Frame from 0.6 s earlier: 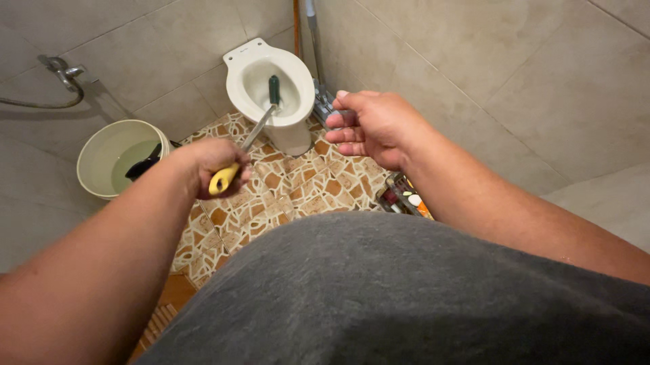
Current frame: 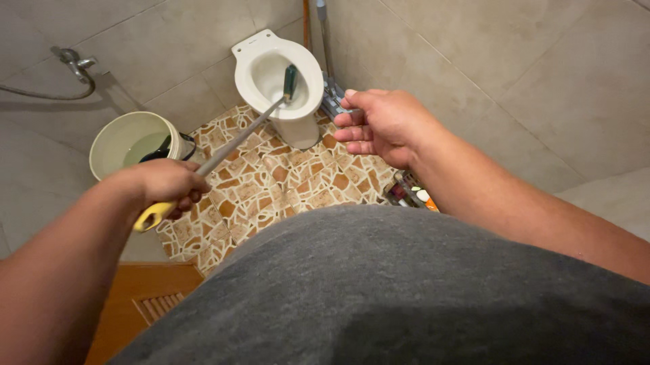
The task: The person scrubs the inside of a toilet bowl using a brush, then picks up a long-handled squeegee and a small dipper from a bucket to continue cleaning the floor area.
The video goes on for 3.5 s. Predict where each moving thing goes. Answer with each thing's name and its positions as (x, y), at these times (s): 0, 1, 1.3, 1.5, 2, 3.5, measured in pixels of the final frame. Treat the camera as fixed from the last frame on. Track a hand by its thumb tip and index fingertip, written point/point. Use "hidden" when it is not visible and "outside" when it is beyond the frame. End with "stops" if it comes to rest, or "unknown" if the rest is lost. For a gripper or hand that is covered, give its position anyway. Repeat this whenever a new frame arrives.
toilet brush with yellow handle and green head: (232, 148) (251, 121) (254, 120) (255, 125) (247, 132) (251, 145)
left hand: (207, 188)/(202, 189) (244, 138)/(244, 145) (249, 137)/(249, 143) (240, 154)/(236, 162) (234, 157)/(228, 168) (237, 188)/(233, 198)
right hand: (349, 94)/(344, 107) (350, 87)/(345, 100) (353, 91)/(347, 102) (361, 87)/(352, 100) (356, 93)/(350, 105) (351, 92)/(346, 104)

